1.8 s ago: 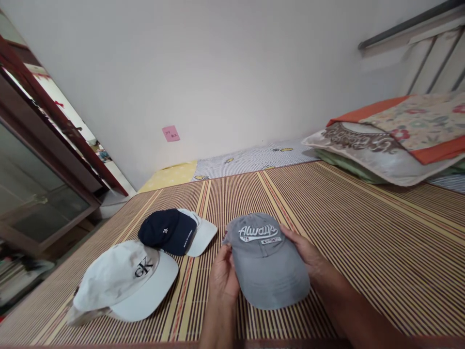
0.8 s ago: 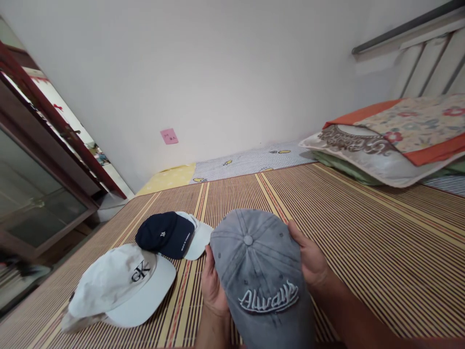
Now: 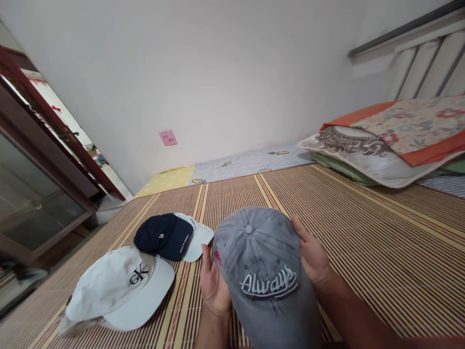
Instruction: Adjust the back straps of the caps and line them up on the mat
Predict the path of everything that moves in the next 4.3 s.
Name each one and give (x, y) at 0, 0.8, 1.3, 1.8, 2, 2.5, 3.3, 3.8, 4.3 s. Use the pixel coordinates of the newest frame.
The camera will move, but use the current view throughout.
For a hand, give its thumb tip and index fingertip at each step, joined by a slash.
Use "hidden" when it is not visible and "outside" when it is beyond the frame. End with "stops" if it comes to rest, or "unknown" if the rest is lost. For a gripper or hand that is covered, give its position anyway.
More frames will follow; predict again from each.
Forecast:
gray "Always" baseball cap: (266, 276) (269, 273) (271, 271) (269, 266) (269, 265) (269, 264) (269, 265) (268, 262) (268, 219)
left hand: (210, 242)/(223, 236) (223, 241)/(237, 236) (232, 248)/(239, 244) (232, 250)/(234, 244) (231, 249)/(233, 247) (232, 260)/(236, 259) (281, 327)/(279, 315) (272, 300)/(273, 298) (264, 237)/(263, 228)
right hand: (286, 214)/(266, 219) (278, 223)/(268, 222) (279, 226)/(270, 222) (279, 231)/(272, 226) (281, 230)/(274, 228) (290, 232)/(288, 241) (308, 260)/(307, 263) (309, 249)/(305, 252) (301, 247)/(302, 251)

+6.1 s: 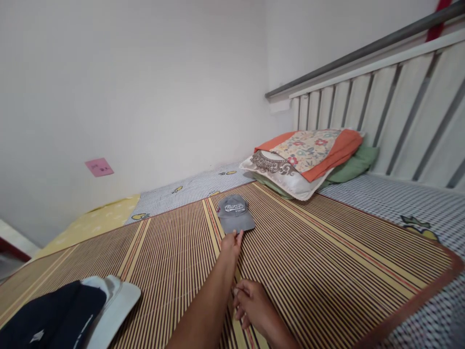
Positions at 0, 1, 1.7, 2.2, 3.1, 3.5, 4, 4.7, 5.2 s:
right hand: (232, 289)/(234, 294) (232, 290)/(233, 294) (260, 222)/(261, 223) (246, 201)/(245, 197) (248, 197)/(245, 194) (245, 200)/(241, 203) (253, 203)/(252, 206) (260, 204)/(258, 202) (275, 242)/(274, 233)

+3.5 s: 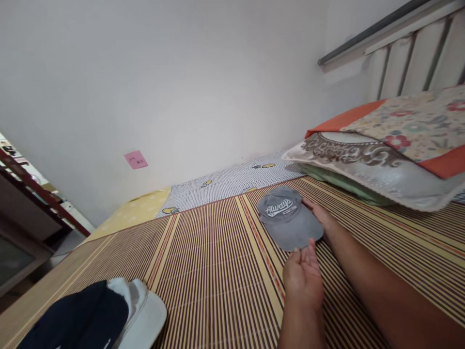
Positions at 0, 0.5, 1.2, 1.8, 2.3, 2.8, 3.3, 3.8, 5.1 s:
left hand: (297, 248)/(294, 242) (301, 251)/(312, 247) (329, 262)/(348, 277) (343, 274)/(346, 287) outside unknown
right hand: (298, 199)/(291, 203) (309, 204)/(309, 209) (320, 206)/(315, 203) (363, 275)/(354, 255) outside/(424, 312) outside/(443, 339) outside/(444, 342) outside outside

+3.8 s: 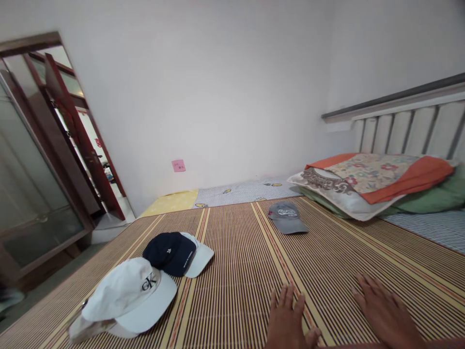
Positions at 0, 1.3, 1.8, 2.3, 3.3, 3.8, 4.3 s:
navy blue baseball cap: (170, 253) (170, 253) (192, 239) (216, 224) (253, 227) (246, 250) (263, 275)
left hand: (320, 328)/(306, 292) (241, 264)/(248, 269) unknown
right hand: (354, 295)/(354, 278) (197, 253)/(199, 258) unknown

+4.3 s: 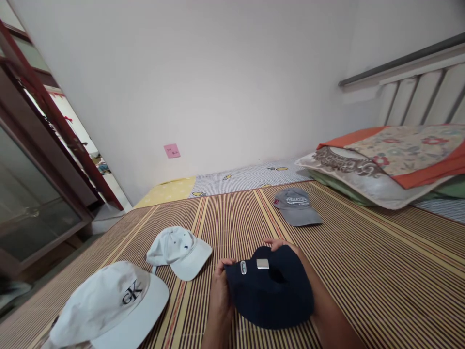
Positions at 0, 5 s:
navy blue baseball cap: (272, 286) (255, 270)
right hand: (274, 250)/(273, 250) (313, 256)/(284, 247)

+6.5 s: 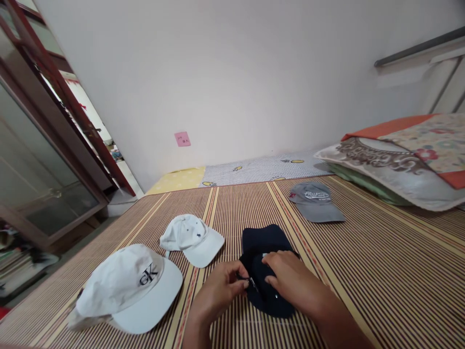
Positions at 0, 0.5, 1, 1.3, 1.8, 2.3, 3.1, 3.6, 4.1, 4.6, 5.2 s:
navy blue baseball cap: (264, 269) (267, 269) (272, 262) (272, 261) (271, 260) (275, 263) (279, 264) (279, 263) (277, 264) (275, 262) (274, 262)
left hand: (249, 286)/(245, 284) (244, 268)/(239, 272) (255, 268)/(251, 270) (254, 266)/(250, 270) (251, 257)/(249, 263) (249, 257)/(247, 264) (253, 260)/(256, 264) (256, 262)/(257, 265) (258, 261)/(259, 265) (258, 262)/(260, 269) (260, 263)/(261, 264)
right hand: (272, 278)/(263, 269) (285, 262)/(283, 261) (293, 259)/(283, 250) (297, 259)/(287, 248) (298, 278)/(296, 277) (289, 260)/(291, 266) (289, 237)/(287, 243) (282, 247)/(280, 253) (274, 258)/(277, 269) (276, 265)/(280, 276) (271, 263)/(269, 267)

